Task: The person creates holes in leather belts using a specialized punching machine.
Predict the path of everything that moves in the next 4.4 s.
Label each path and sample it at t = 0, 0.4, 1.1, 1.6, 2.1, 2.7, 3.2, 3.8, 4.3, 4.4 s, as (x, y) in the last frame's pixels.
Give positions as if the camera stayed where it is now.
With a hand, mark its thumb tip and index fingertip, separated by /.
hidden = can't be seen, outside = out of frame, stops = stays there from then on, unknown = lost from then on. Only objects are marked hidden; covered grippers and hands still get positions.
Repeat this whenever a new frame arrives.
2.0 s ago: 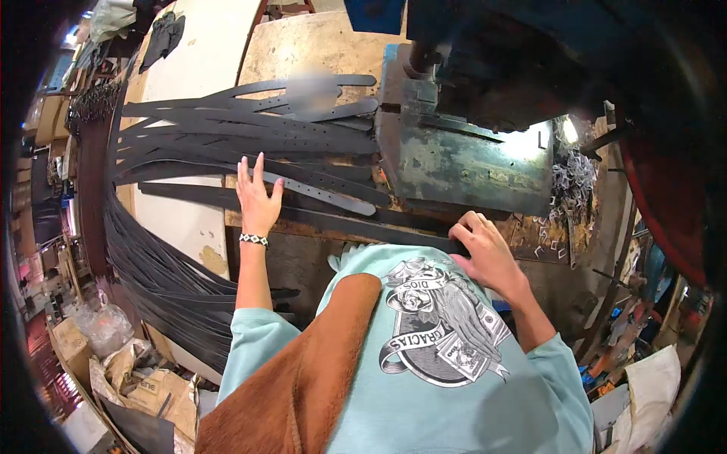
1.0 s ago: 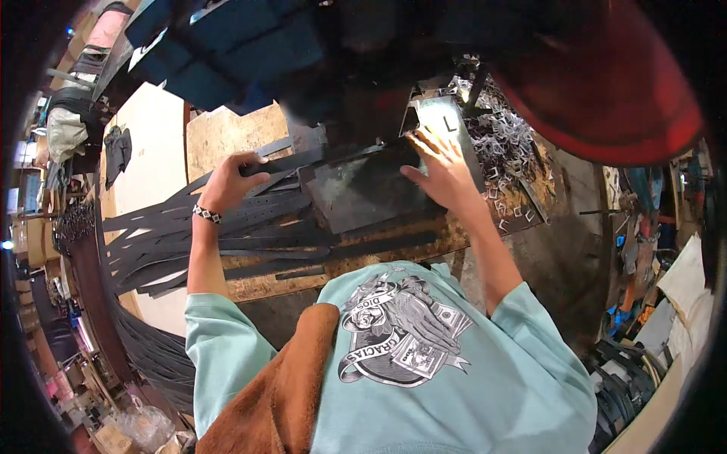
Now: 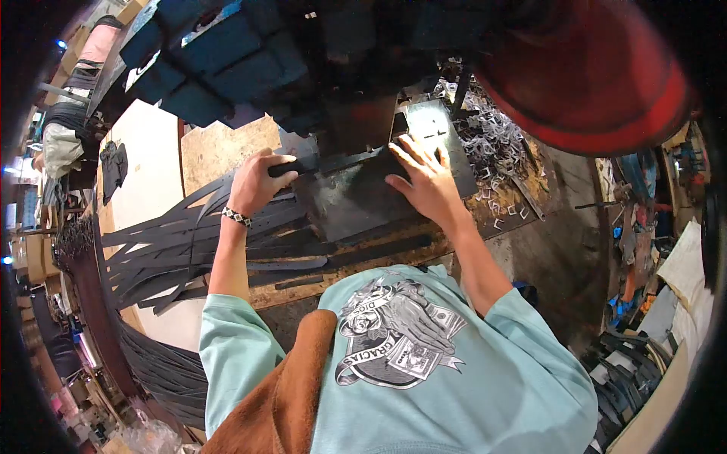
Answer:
black leather belt: (248, 178) (249, 173) (247, 177) (247, 176) (245, 177) (217, 231) (281, 234) (239, 267) (231, 280) (237, 280)
left hand: (292, 175)/(288, 159) (294, 175)/(289, 160) (295, 176)/(291, 163) (294, 176)/(290, 162) (289, 177)/(283, 162) (254, 234)/(252, 216) (288, 253)/(311, 285) (270, 258)/(284, 247) (280, 277)/(296, 260) (285, 276)/(301, 259)
right hand: (393, 176)/(397, 147) (470, 151)/(467, 150) (501, 114)/(475, 140) (419, 125)/(415, 133) (412, 124)/(416, 132) (404, 176)/(404, 185) (388, 267)/(373, 254) (463, 219)/(472, 219) (424, 223)/(424, 220) (362, 245)/(361, 236)

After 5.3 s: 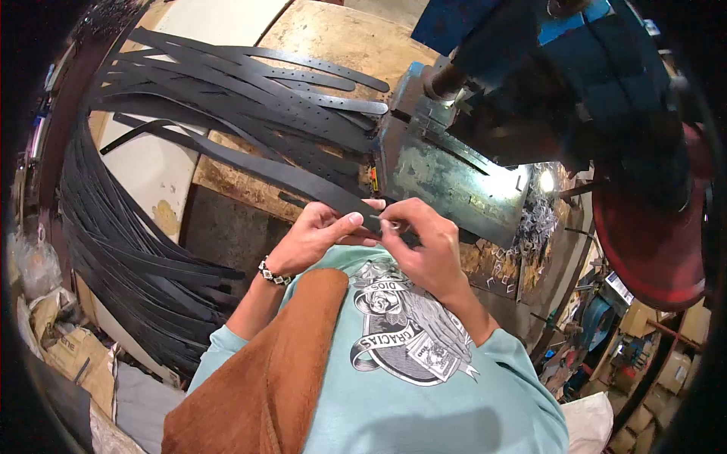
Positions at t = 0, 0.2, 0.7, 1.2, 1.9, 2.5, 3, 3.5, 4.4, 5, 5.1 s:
black leather belt: (250, 163) (251, 164) (230, 147) (224, 143) (257, 137) (233, 119) (225, 118) (228, 135) (160, 98) stops
black leather belt: hidden hidden hidden hidden hidden hidden hidden hidden (231, 125) (198, 115) (193, 104)
metal tweezers: (393, 224) (376, 212) (365, 221) (407, 209) hidden hidden hidden hidden hidden hidden hidden
left hand: (360, 217)/(377, 210) (363, 222)/(378, 212) (364, 228)/(376, 201) (343, 189)/(357, 181) (321, 158)/(322, 174) (262, 125)/(261, 136) (258, 121)/(261, 126) (253, 144)/(258, 150) (275, 143)/(281, 127) (223, 128)/(232, 106) (213, 127)/(223, 104)
right hand: (385, 227)/(386, 213) (378, 219)/(374, 200) (368, 225)/(368, 213) (407, 209)/(410, 203) (465, 258)/(463, 257) (448, 256)/(460, 249) (424, 259)/(433, 245) (429, 266)/(434, 248) (407, 245)/(408, 231) (294, 135)/(302, 127) (287, 133)/(294, 131)

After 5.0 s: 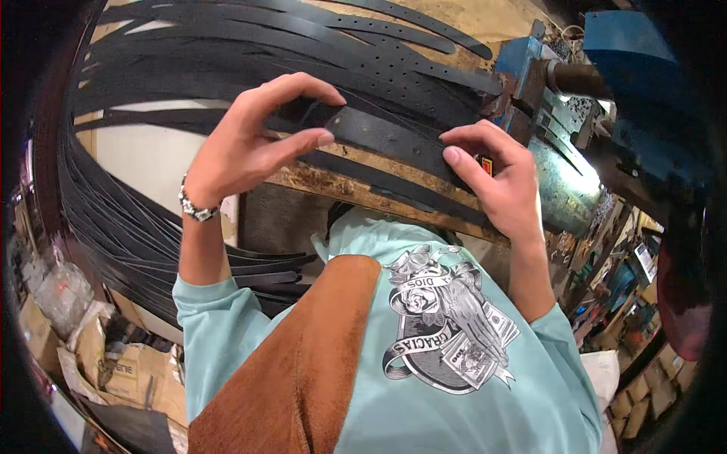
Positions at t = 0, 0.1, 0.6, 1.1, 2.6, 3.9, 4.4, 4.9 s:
black leather belt: (267, 117) (260, 104) (259, 100) (251, 114) (280, 113) (256, 126) (239, 123) (243, 125)
left hand: (326, 138)/(334, 100) (313, 142)/(319, 99) (310, 147)/(319, 101) (311, 162)/(326, 118) (314, 172)/(318, 127) (306, 172)/(314, 126) (308, 176)/(326, 88) (309, 174)/(326, 96)
right hand: (447, 156)/(449, 138) (456, 168)/(452, 154) (465, 191)/(461, 173) (421, 184)/(436, 174) (446, 186)/(435, 164) (462, 187)/(433, 150) (420, 209)/(417, 166) (436, 180)/(414, 158)

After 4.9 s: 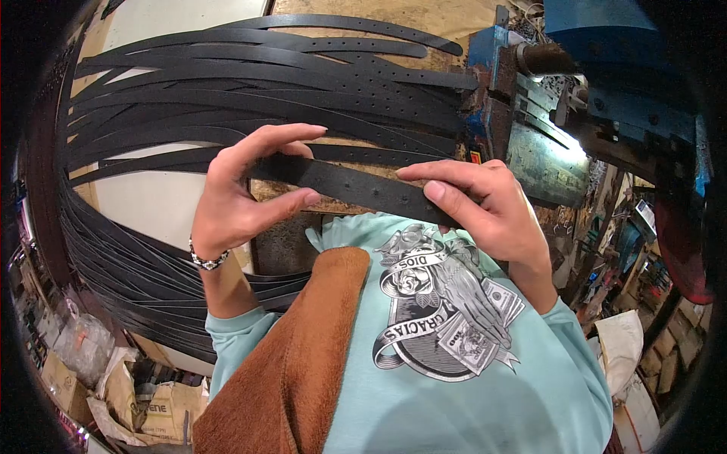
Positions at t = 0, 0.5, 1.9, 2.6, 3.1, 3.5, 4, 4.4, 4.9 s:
black leather belt: (250, 167) (254, 168) (260, 110) (350, 172) (317, 133) (274, 127) (322, 128) (322, 128) hidden
black leather belt: hidden hidden (349, 185) (349, 185) (349, 185) (349, 185) (365, 193) (412, 195) (471, 132)
left hand: (316, 200)/(320, 130) (318, 202)/(316, 161) (300, 158)/(290, 149) (345, 185)/(345, 156) (276, 139)/(280, 115) (264, 135)/(259, 112) (369, 156)/(362, 133) (507, 247)/(517, 213) (525, 174)/(532, 148)
right hand: (429, 188)/(406, 171) (430, 193)/(409, 179) (453, 229)/(451, 204) (496, 199)/(497, 186) (486, 196)/(489, 182) (453, 217)/(458, 190) (475, 230)/(484, 215) (517, 239)/(523, 214) (581, 204)/(588, 187)

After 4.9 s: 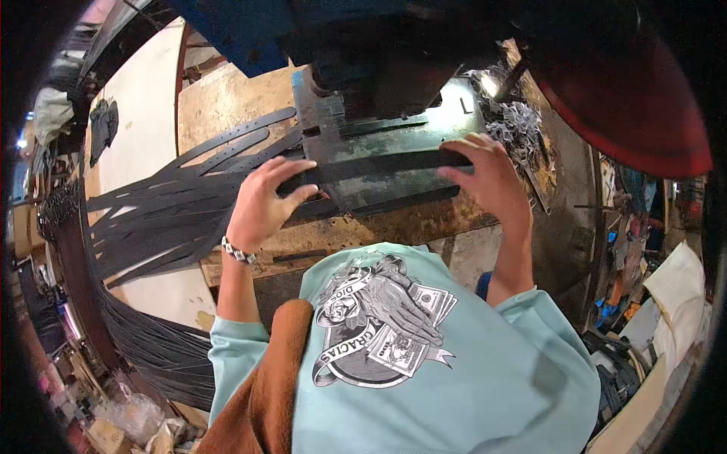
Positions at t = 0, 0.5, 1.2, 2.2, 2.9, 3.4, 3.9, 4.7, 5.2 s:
black leather belt: (273, 184) (272, 129) (273, 126) (266, 128) (261, 133) (262, 131) (271, 129) (261, 130) (234, 236)
left hand: (312, 191)/(307, 165) (310, 136)/(302, 120) (309, 138)/(301, 122) (309, 134)/(304, 118) (310, 137)/(305, 121) (309, 138)/(302, 123) (310, 137)/(305, 124) (301, 134)/(296, 124) (276, 250)/(265, 225)
right hand: (444, 171)/(447, 146) (441, 144)/(449, 124) (431, 137)/(447, 111) (469, 148)/(475, 132) (532, 103)/(498, 132) (465, 123)/(456, 129) (438, 100)/(450, 110) (446, 109)/(445, 113) (461, 189)/(453, 199)

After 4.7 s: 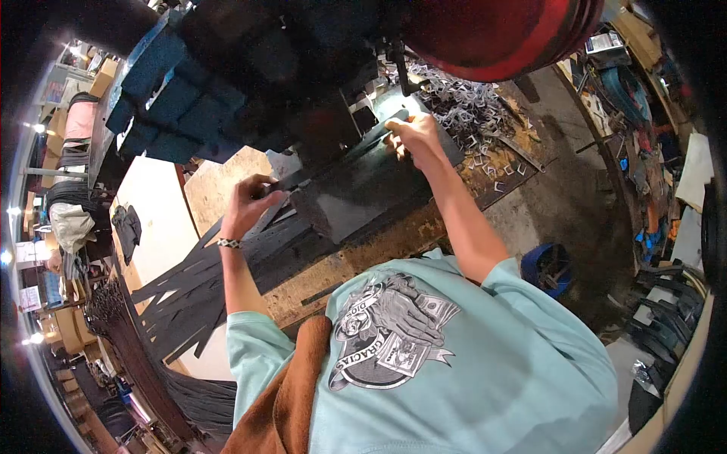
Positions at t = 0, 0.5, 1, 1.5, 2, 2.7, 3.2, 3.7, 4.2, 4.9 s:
black leather belt: (252, 199) (247, 285) (272, 264) (165, 284) (184, 290) (180, 297) (175, 297) (172, 303) (176, 299) (178, 306)
metal tweezers: hidden hidden hidden hidden hidden (218, 286) (213, 291) (199, 276) (207, 294) (215, 300)
left hand: (279, 193)/(275, 185) (281, 288)/(269, 272) (322, 258)/(309, 232) (209, 286)/(213, 263) (216, 295)/(226, 271) (212, 298)/(223, 282) (208, 302)/(221, 297) (197, 304)/(206, 290) (198, 304)/(209, 288) (203, 309)/(212, 293)
right hand: (385, 122)/(388, 125) (407, 186)/(407, 198) (365, 215)/(364, 223) (452, 194)/(460, 191) (451, 190)/(460, 191) (221, 284)/(212, 281) (218, 292)/(209, 289) (201, 274)/(197, 273) (212, 294)/(203, 291) (223, 304)/(210, 298)

